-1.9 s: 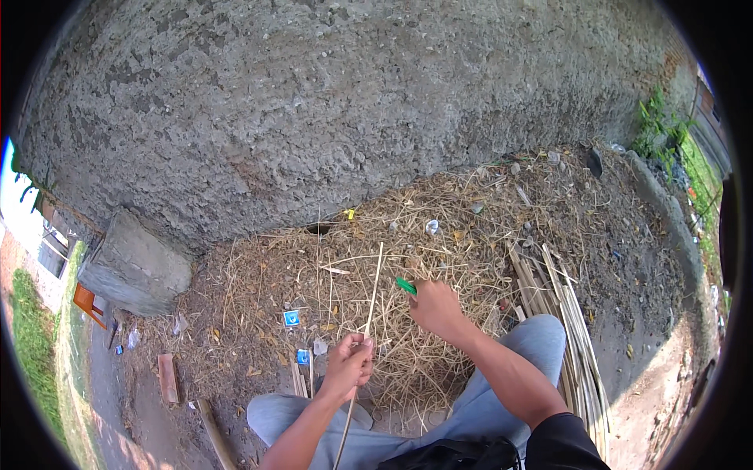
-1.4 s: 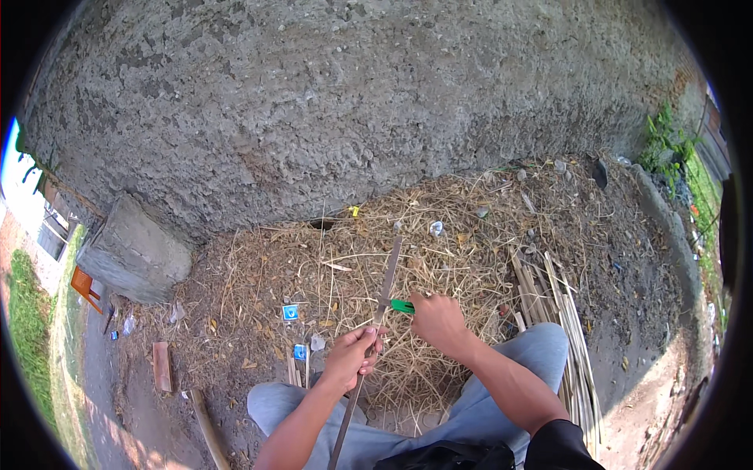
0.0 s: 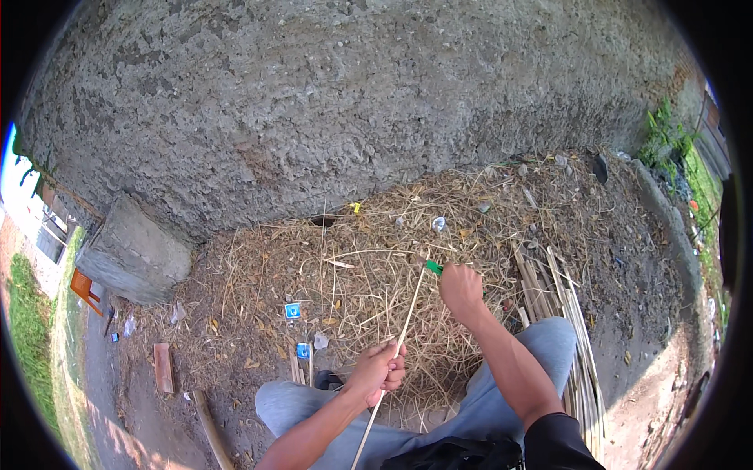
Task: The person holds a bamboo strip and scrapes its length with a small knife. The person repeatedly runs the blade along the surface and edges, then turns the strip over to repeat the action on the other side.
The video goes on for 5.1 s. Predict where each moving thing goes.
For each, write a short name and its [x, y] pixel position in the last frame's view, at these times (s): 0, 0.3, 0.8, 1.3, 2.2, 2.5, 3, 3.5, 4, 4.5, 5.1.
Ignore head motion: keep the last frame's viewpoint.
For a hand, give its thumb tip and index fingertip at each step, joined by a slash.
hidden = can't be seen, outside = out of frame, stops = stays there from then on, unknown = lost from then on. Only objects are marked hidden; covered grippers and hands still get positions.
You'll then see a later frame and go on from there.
long thin bamboo strip: [391, 370] [382, 366] [379, 361] [384, 359] [391, 369] [380, 367] [381, 366] [388, 366] [413, 361] [380, 318] [394, 297]
green utility knife: [437, 269] [454, 260] [419, 301] [405, 314] [455, 251] [454, 251] [435, 275] [455, 260] [474, 258] [511, 244] [519, 235]
left hand: [395, 344]/[403, 353] [385, 344]/[395, 356] [382, 330]/[393, 340] [382, 323]/[393, 333] [396, 338]/[404, 351] [385, 338]/[397, 338] [392, 338]/[401, 337] [399, 337]/[407, 336] [399, 361]/[392, 334] [308, 365]/[291, 369] [304, 344]/[298, 347]
right hand: [453, 277]/[453, 278] [461, 274]/[466, 274] [422, 306]/[433, 305] [424, 319]/[428, 313] [456, 268]/[461, 264] [436, 262]/[446, 261] [433, 278]/[444, 261] [430, 276]/[434, 271] [456, 245]/[449, 252] [521, 218]/[504, 216] [528, 211]/[515, 212]

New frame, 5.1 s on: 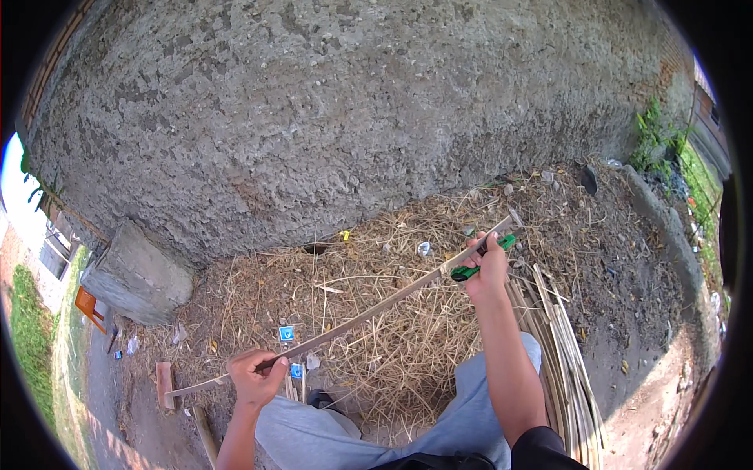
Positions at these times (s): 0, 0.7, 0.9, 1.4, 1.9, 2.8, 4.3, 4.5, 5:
long thin bamboo strip: [359, 320] [330, 331] [336, 346] [348, 346] [340, 351] [352, 361] [368, 384] [346, 379] [358, 362]
green utility knife: [485, 258] [451, 263] [436, 269] [387, 272] [362, 316] [377, 317] [432, 284] [423, 283] [383, 326]
left hand: [281, 360]/[276, 362] [360, 350]/[340, 307] [378, 333]/[363, 313] [356, 321]/[366, 326] [342, 330]/[356, 334] [357, 335]/[364, 343] [368, 373]/[370, 384] [353, 362]/[357, 372] [358, 334]/[360, 349]
right hand: [494, 234]/[480, 236] [472, 230]/[452, 250] [455, 234]/[433, 256] [395, 266]/[393, 277] [361, 322]/[374, 314] [378, 328]/[395, 315] [439, 297]/[439, 297] [428, 302]/[433, 300] [398, 328]/[398, 324]

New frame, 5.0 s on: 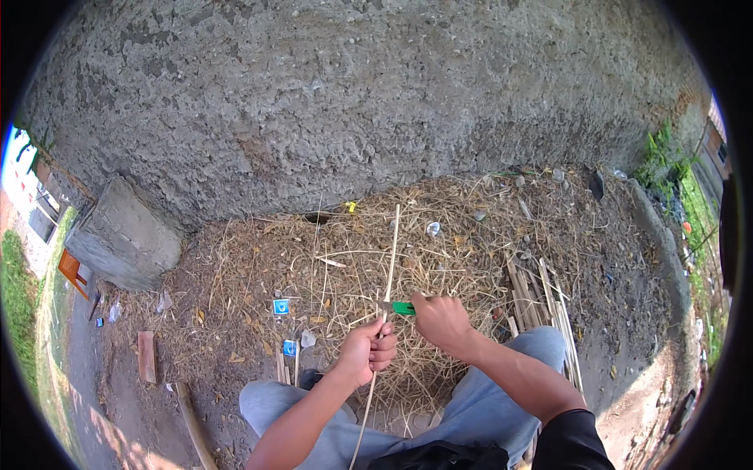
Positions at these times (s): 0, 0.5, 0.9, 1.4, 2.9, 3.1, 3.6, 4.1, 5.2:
long thin bamboo strip: [380, 347] [391, 362] [395, 381] [377, 363] [380, 357] [395, 373] [374, 362] [377, 352] [366, 365]
green utility knife: [405, 308] [415, 296] [443, 272] [435, 268] [407, 308] [443, 264] [409, 314] [404, 315] [458, 256]
left hand: [380, 316]/[383, 332] [393, 326]/[397, 344] [400, 362]/[399, 379] [393, 341]/[388, 338] [382, 321]/[390, 335] [399, 349]/[405, 362] [383, 333]/[390, 344] [379, 325]/[389, 337] [374, 344]/[382, 356]
right hand: [421, 311]/[422, 306] [431, 299]/[433, 298] [456, 285]/[457, 284] [448, 287]/[449, 279] [424, 308]/[427, 305] [459, 280]/[458, 273] [422, 316]/[423, 312] [419, 317]/[420, 313] [449, 274]/[459, 278]

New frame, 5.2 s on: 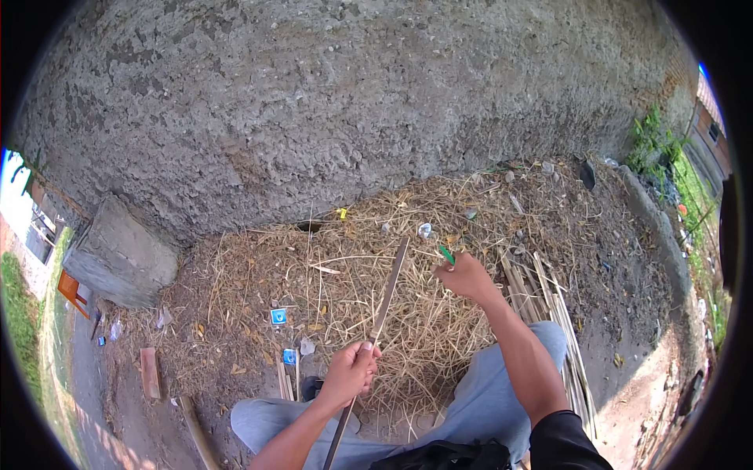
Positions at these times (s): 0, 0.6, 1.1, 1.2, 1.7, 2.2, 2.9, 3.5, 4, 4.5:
long thin bamboo strip: [362, 369] [370, 365] [326, 279] [338, 258] [355, 239] [353, 245] [351, 254] stops
green utility knife: [448, 255] [447, 260] [468, 239] [488, 234] [530, 222] [539, 220] [533, 224] stops
left hand: [369, 348]/[378, 359] [378, 346]/[389, 345] [368, 261]/[362, 241] [359, 251]/[339, 215] [186, 285]/[213, 262] [214, 277]/[236, 268] [216, 284]/[241, 279] [212, 290]/[232, 285] unknown
right hand: [440, 273]/[451, 277] [428, 250]/[419, 264] [470, 210]/[452, 218] [497, 206]/[481, 208] [543, 201]/[530, 198] [553, 203]/[539, 196] [537, 205]/[521, 205] [536, 199]/[527, 206] [537, 198]/[525, 204] [538, 200]/[522, 200]

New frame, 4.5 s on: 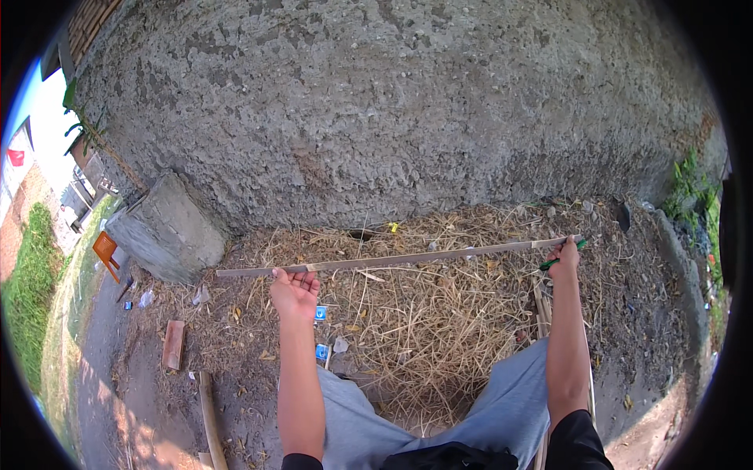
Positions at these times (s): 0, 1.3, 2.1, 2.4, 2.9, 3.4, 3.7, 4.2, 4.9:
long thin bamboo strip: [402, 258] [400, 244] [400, 244] [398, 238] [215, 222] [356, 305] [396, 325] [402, 327] [401, 339]
green utility knife: [565, 255] [570, 260] [567, 260] [565, 260] [548, 250] [471, 257] [427, 304] stops
left hand: [272, 269]/[294, 268] [296, 253]/[301, 247] [303, 255]/[299, 245] [328, 254]/[325, 234] [180, 201]/[188, 191] [367, 285]/[375, 288] [404, 303]/[404, 317] [409, 305]/[412, 316] [413, 315]/[415, 328]
right hand: [572, 235]/[558, 233] [575, 242]/[569, 242] [574, 242]/[566, 243] [571, 243]/[565, 243] [547, 231]/[542, 239] [470, 263]/[466, 257] [429, 311]/[430, 293] [428, 310]/[430, 292] [428, 316]/[443, 314]

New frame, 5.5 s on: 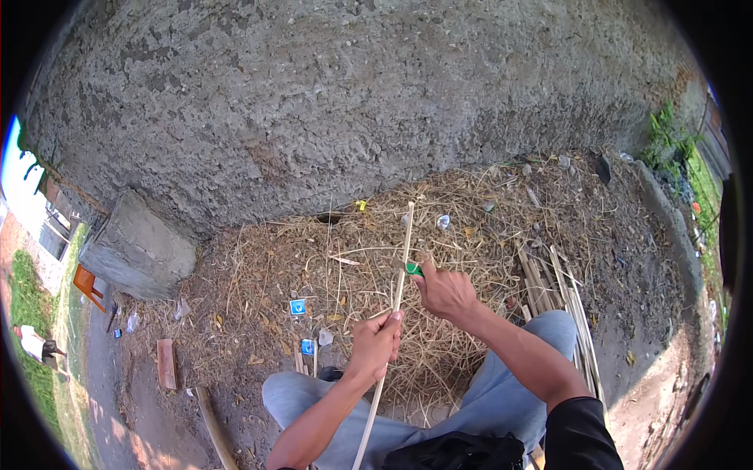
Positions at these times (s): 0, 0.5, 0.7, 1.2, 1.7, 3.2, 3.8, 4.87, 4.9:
long thin bamboo strip: [389, 343] [389, 354] [386, 359] [373, 357] [376, 341] stops
green utility knife: [415, 269] [433, 251] [430, 257] [468, 239] [442, 275] [398, 304] [398, 307] [406, 282] [406, 282]
left hand: [399, 316]/[405, 321] [397, 342]/[404, 342] [394, 348]/[402, 349] [383, 344]/[390, 341] [384, 323]/[391, 318] [381, 315]/[389, 323] [382, 315]/[387, 328] [388, 321]/[394, 322] [387, 321]/[394, 322]
right hand: [417, 280]/[430, 274] [434, 258]/[447, 262] [431, 263]/[444, 265] [469, 240]/[480, 250] [443, 281]/[456, 280] [401, 312]/[409, 298] [396, 314]/[402, 298] [405, 288]/[413, 275] [405, 288]/[412, 275]

